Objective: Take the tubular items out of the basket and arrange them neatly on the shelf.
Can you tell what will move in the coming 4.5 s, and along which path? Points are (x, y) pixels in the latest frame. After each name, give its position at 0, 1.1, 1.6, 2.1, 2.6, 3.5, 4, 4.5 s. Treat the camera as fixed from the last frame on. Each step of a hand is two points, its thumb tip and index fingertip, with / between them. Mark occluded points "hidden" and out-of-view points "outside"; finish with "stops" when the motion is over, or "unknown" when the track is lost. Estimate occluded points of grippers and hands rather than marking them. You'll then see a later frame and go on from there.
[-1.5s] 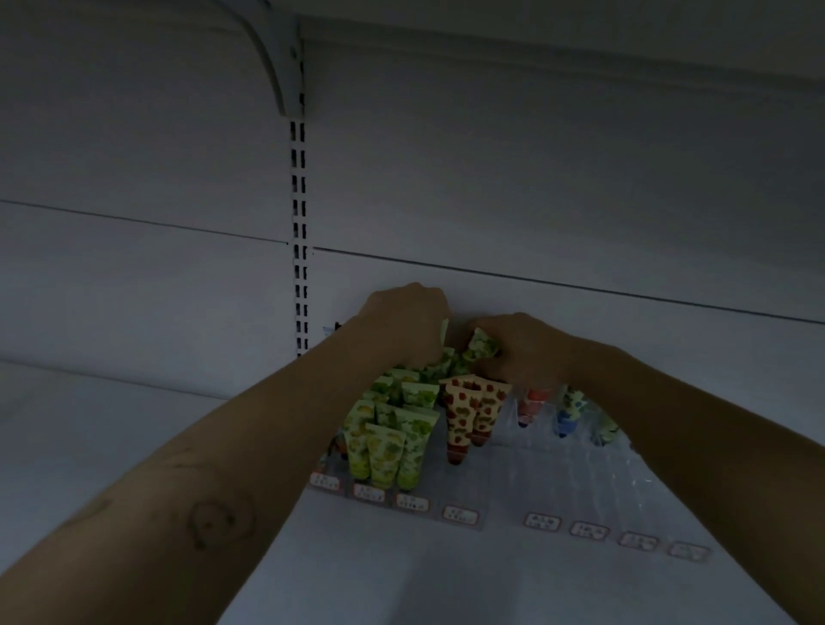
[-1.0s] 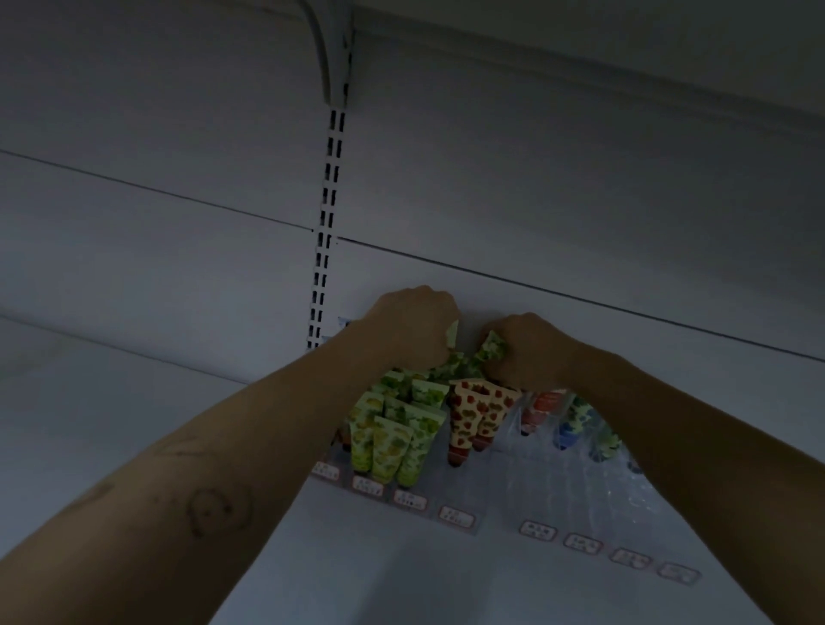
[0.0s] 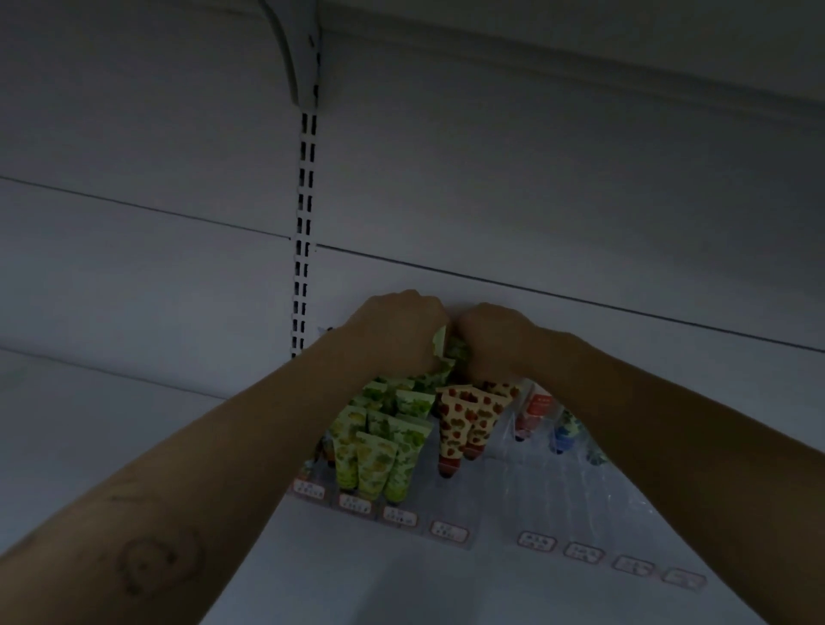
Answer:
green hand cream tube: (440, 343) (436, 341) (437, 340) (430, 350) (500, 327) (472, 348) (476, 351) (453, 360)
left hand: (447, 358)/(433, 346) (442, 361)/(425, 347) (442, 368)/(425, 358) (480, 338)/(469, 298) (442, 368)/(443, 354) (428, 363)/(413, 364) (427, 367)/(415, 366) (422, 368)/(414, 367)
right hand: (453, 363)/(460, 352) (443, 367)/(439, 353) (440, 364)/(448, 372) (457, 306)/(461, 270) (504, 292)/(521, 287) (469, 322)/(481, 317) (481, 318)/(492, 324) (449, 352)/(463, 354)

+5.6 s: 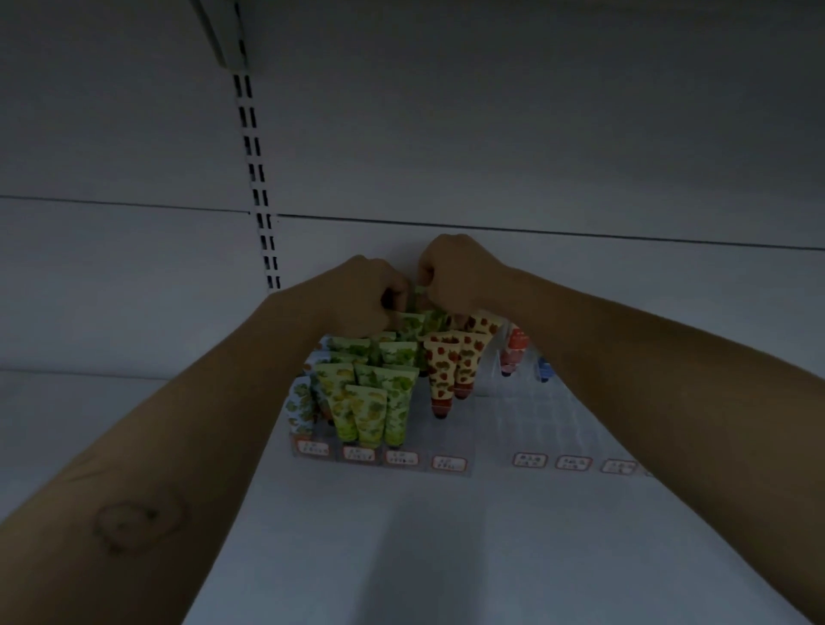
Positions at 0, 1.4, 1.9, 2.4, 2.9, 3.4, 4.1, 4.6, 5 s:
green hand cream tube: (420, 299) (410, 327) (422, 318) (433, 309) stops
left hand: (405, 319)/(393, 320) (405, 327)/(385, 332) (403, 327)/(385, 333) (391, 358)/(400, 299) outside outside outside outside outside
right hand: (423, 286)/(434, 296) (428, 329)/(434, 331) (420, 325)/(422, 326) (438, 346)/(437, 281) outside outside outside outside outside

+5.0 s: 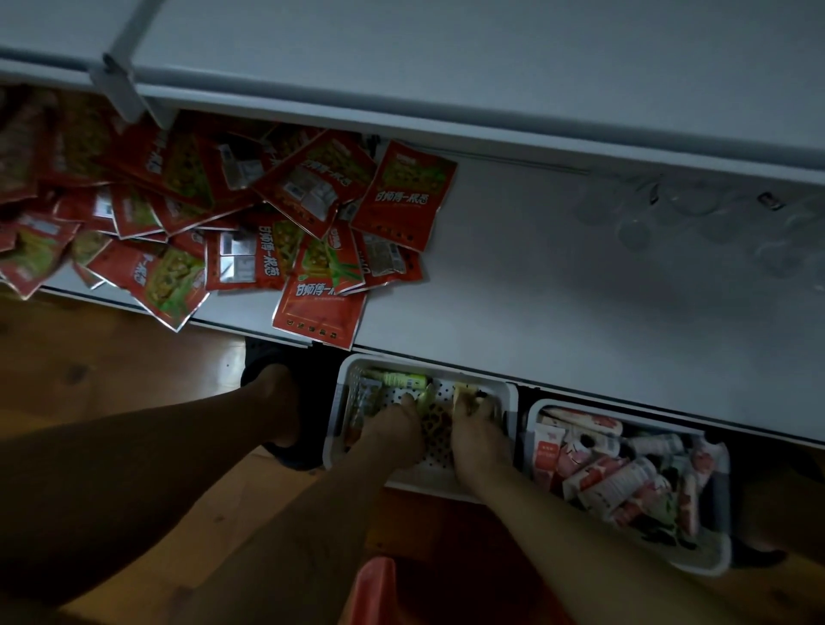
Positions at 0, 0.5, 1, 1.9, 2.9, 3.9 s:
green hand cream tube: (421, 401) (435, 377) (451, 151) hidden outside hidden
green hand cream tube: (485, 406) (478, 399) (522, 292) hidden outside outside
left hand: (414, 430)/(402, 392) (436, 405)/(414, 375) (466, 173)/(427, 204) unknown
right hand: (463, 437)/(468, 394) (471, 439)/(463, 419) (529, 345)/(511, 346) unknown

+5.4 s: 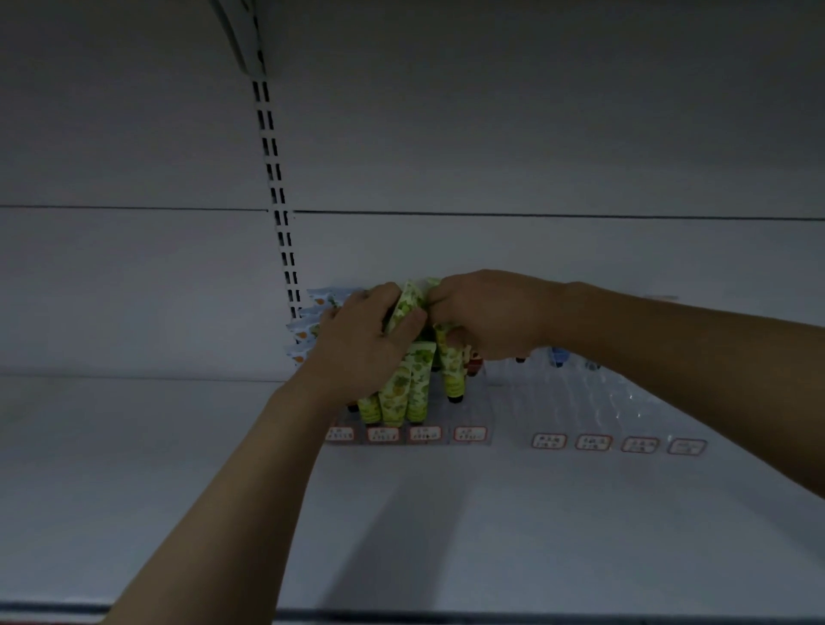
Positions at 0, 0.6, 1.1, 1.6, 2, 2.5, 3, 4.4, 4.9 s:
green hand cream tube: (402, 318) (405, 316) (398, 317) (400, 324) (414, 338) (470, 327) (445, 363) (452, 390) (452, 390)
left hand: (419, 305)/(390, 328) (424, 305)/(398, 324) (417, 308)/(387, 327) (420, 301)/(382, 323) (436, 311)/(406, 330) (446, 323)/(429, 283) (421, 364)/(418, 327) outside outside
right hand: (441, 329)/(439, 326) (457, 333)/(455, 320) (432, 326)/(438, 312) (447, 328)/(461, 323) (443, 339)/(458, 335) (468, 300)/(481, 297) (445, 338)/(456, 341) outside outside

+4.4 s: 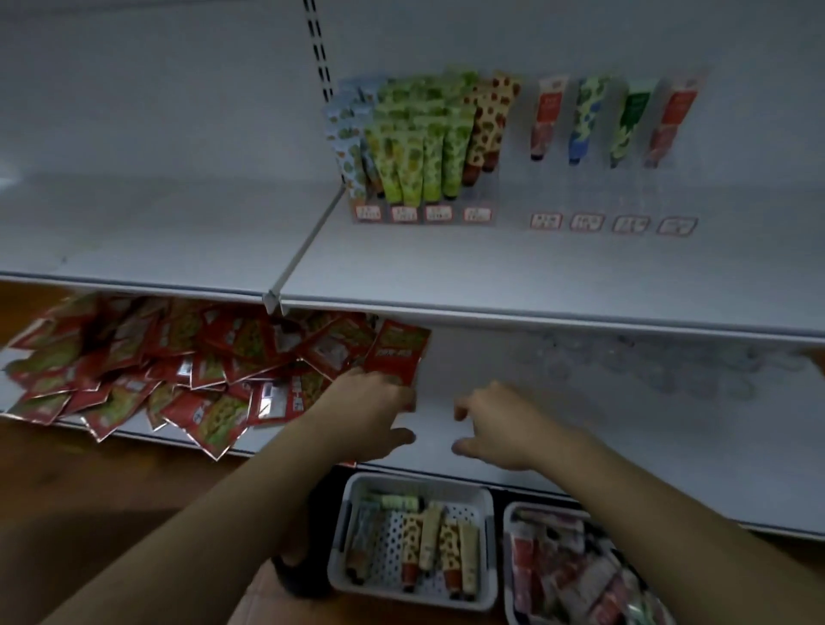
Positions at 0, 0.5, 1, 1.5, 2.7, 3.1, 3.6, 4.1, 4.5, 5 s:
green hand cream tube: (396, 503) (396, 503) (395, 506) (395, 509) (449, 398) (453, 496) (440, 519) (449, 497) (462, 434) (465, 157)
light blue tube with orange end: (360, 541) (360, 541) (360, 541) (360, 541) (360, 541) (371, 535) (384, 528) (402, 510) (407, 417) (392, 138)
cream tube with dark cap: (373, 548) (373, 548) (373, 548) (373, 548) (373, 548) (383, 546) (395, 544) (398, 556) (398, 556) hidden
left hand: (423, 428)/(418, 400) (389, 513)/(389, 499) (390, 521)/(399, 497) (410, 498)/(401, 500) (442, 424)/(433, 420) (406, 530)/(393, 525) (374, 548)/(370, 553) (410, 536)/(399, 536) (407, 447)/(412, 426) (412, 156)/(393, 151)
right hand: (448, 444)/(458, 414) (464, 534)/(461, 535) (434, 552)/(427, 529) (447, 507)/(436, 500) (430, 389)/(440, 383) (437, 488)/(444, 483) (424, 505)/(431, 480) (435, 488)/(444, 484) (449, 421)/(471, 421) (449, 128)/(471, 106)

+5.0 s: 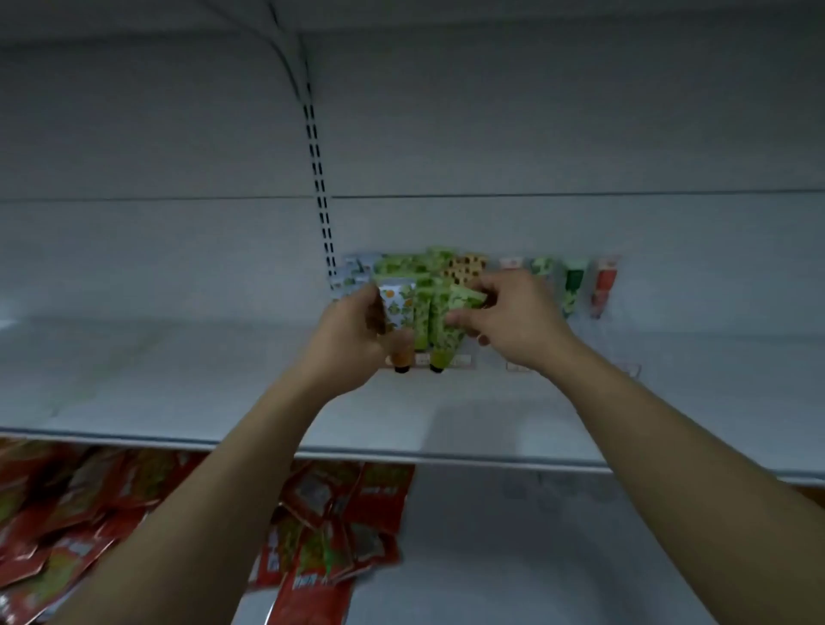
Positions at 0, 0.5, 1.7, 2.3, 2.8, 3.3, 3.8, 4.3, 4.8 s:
green hand cream tube: (452, 327) (443, 319) (438, 338) (438, 338) (438, 338) (438, 338) (438, 338) (438, 338) hidden
light blue tube with orange end: (398, 322) (393, 296) (344, 304) (359, 307) (354, 312) (352, 318) (346, 318) (353, 322) (355, 324)
left hand: (412, 330)/(395, 323) (406, 298)/(390, 292) (356, 311)/(337, 298) (364, 302)/(354, 287) (350, 311)/(332, 305) (345, 314)/(337, 318) (340, 319)/(330, 322) stops
right hand: (440, 311)/(455, 291) (439, 305)/(447, 302) (378, 272)/(388, 231) (358, 293)/(368, 289) (347, 302)/(359, 293) (347, 309)/(360, 299) (342, 311)/(350, 310) (343, 305)/(357, 296) (345, 304)/(359, 297)

